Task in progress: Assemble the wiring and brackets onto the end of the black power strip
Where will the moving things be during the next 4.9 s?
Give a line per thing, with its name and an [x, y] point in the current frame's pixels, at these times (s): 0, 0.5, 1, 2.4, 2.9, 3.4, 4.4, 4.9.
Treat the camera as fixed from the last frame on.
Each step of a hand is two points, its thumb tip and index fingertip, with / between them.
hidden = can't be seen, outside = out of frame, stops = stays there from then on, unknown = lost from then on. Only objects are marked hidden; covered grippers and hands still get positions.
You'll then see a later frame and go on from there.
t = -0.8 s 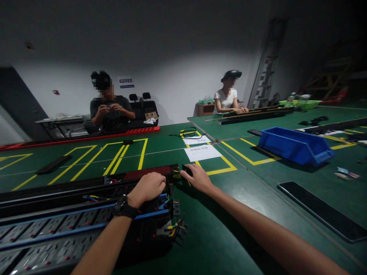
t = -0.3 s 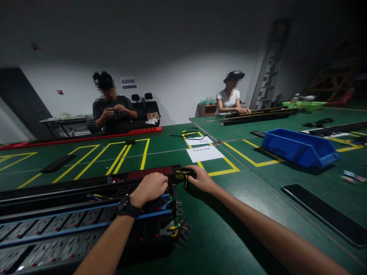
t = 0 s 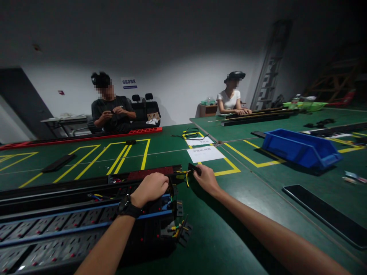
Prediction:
black connector with yellow wires: [194, 169] [193, 171] [191, 173] stops
left hand: [165, 182]/[165, 189] [165, 182]/[165, 189] [165, 182]/[166, 189] [166, 183]/[166, 189] [166, 183]/[165, 189] [165, 183]/[165, 189] [171, 200]/[177, 203] unknown
right hand: [195, 172]/[192, 172] [193, 174]/[190, 172] [188, 176]/[188, 173] [188, 176]/[187, 176] [188, 175]/[187, 175] [194, 166]/[193, 168] [197, 163]/[193, 171] [194, 165]/[193, 176]

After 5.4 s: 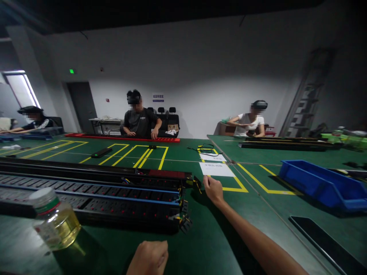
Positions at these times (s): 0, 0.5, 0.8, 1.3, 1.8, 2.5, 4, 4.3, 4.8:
small dark gray plastic socket module: [186, 225] [186, 225] [186, 225] [186, 225] [203, 233] [231, 246] [223, 230] stops
left hand: [158, 251]/[160, 264] [162, 245]/[165, 260] [159, 246]/[163, 258] [159, 243]/[161, 258] [160, 241]/[162, 256] stops
right hand: [205, 176]/[205, 186] [211, 185]/[204, 193] [195, 209]/[192, 202] [180, 239]/[186, 207] [186, 240]/[185, 213] [229, 253]/[237, 223] [228, 255]/[226, 242] stops

